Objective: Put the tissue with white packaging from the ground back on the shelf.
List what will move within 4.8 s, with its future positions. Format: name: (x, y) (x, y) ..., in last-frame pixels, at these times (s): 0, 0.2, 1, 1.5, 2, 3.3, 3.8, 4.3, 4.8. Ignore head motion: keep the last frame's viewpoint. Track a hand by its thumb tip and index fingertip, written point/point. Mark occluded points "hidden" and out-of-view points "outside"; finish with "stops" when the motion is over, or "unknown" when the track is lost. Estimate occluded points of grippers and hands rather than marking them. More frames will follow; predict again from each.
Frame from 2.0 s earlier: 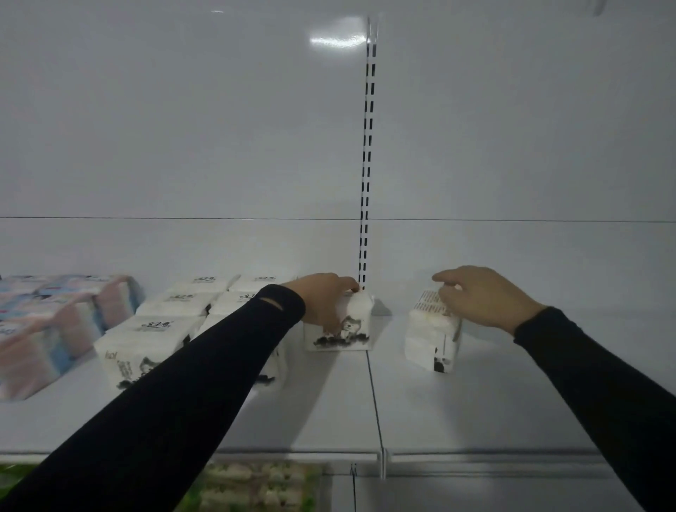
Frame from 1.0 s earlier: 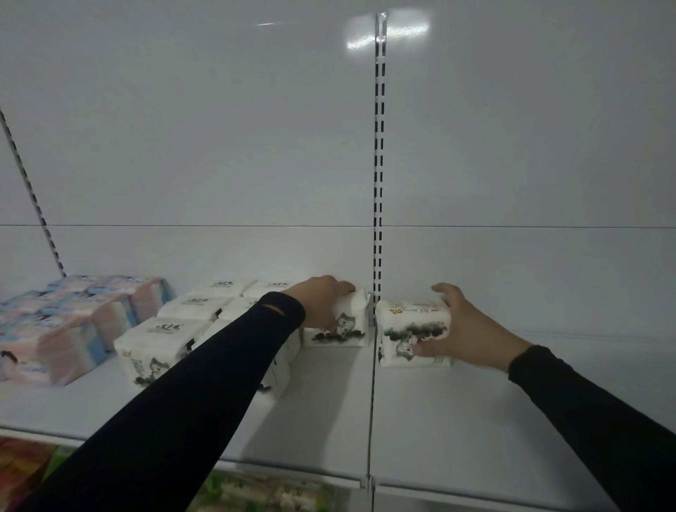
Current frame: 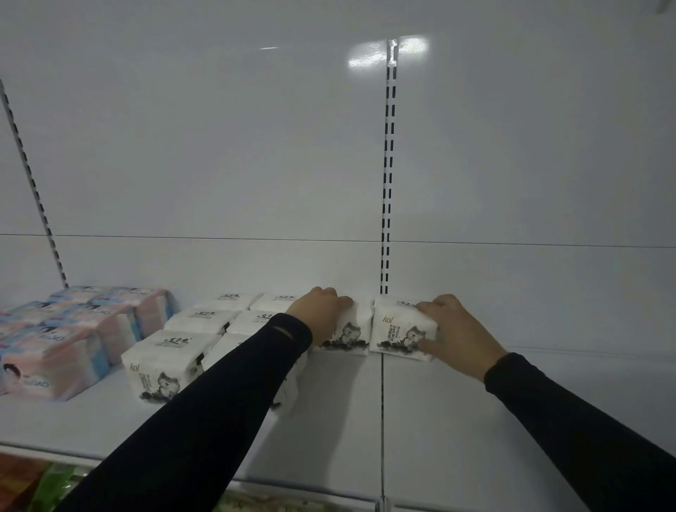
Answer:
white tissue pack with cat print: hidden hidden hidden outside outside outside hidden outside (342, 425)
white tissue pack with cat print: hidden hidden hidden outside outside outside outside outside (453, 394)
left hand: (322, 313)/(351, 297) (321, 314)/(348, 296) (252, 332)/(238, 298) unknown
right hand: (415, 342)/(415, 308) (405, 339)/(411, 309) (333, 341)/(336, 296) outside unknown

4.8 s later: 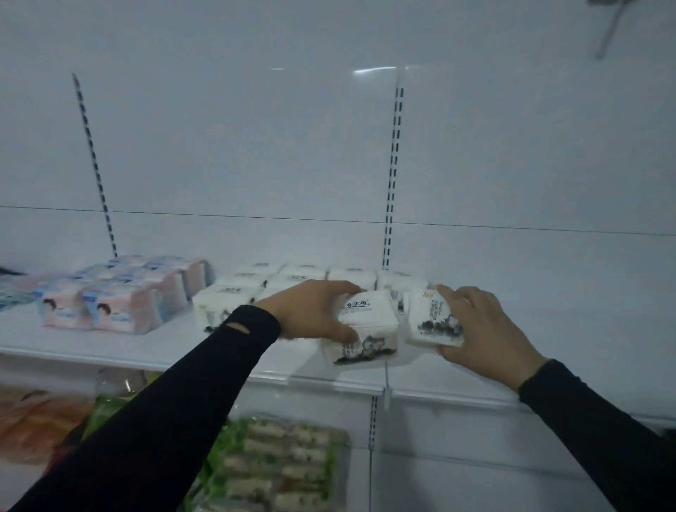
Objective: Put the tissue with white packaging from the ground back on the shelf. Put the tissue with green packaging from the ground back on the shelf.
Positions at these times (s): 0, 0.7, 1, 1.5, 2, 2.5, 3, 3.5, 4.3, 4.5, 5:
white tissue pack with cat print: (363, 327) (376, 317) (365, 311) (350, 303) stops
white tissue pack with cat print: (434, 317) (432, 319) (419, 313) (399, 307) stops
left hand: (357, 335)/(361, 287) (372, 319)/(380, 288) (364, 314)/(370, 289) (346, 306)/(349, 280) (373, 292)/(367, 268) (501, 367)/(494, 338) outside unknown
right hand: (434, 343)/(439, 281) (438, 335)/(437, 296) (425, 329)/(421, 290) (405, 333)/(401, 293) (413, 306)/(421, 273) (612, 401)/(644, 362) unknown

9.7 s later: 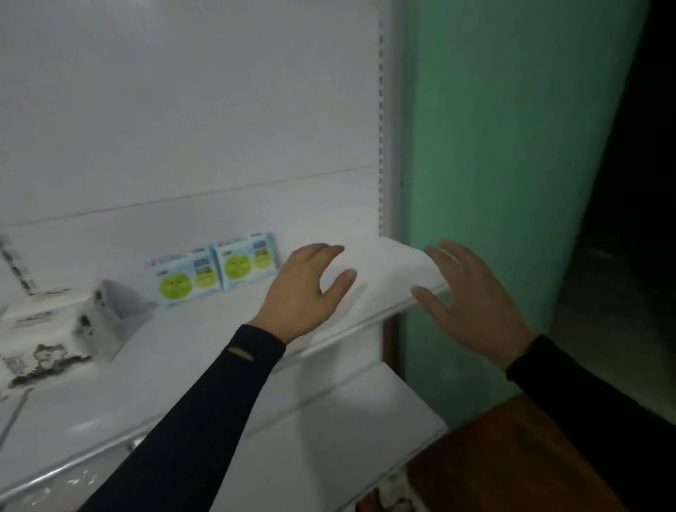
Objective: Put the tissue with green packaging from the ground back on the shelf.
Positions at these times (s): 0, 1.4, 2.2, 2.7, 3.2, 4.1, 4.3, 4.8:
blue tissue pack with green circles: hidden outside outside outside (555, 352) (219, 301) (218, 296) (189, 292)
blue tissue pack with green circles: hidden outside outside outside (661, 345) (286, 273) (280, 267) (256, 272)
left hand: (354, 270)/(341, 247) outside outside outside (556, 377)/(525, 327) (211, 302)/(205, 265) (209, 299)/(204, 266) (178, 290)/(182, 260)
right hand: (416, 287)/(429, 252) outside outside outside outside (290, 277)/(295, 246) (288, 277)/(289, 253) (259, 263)/(248, 248)

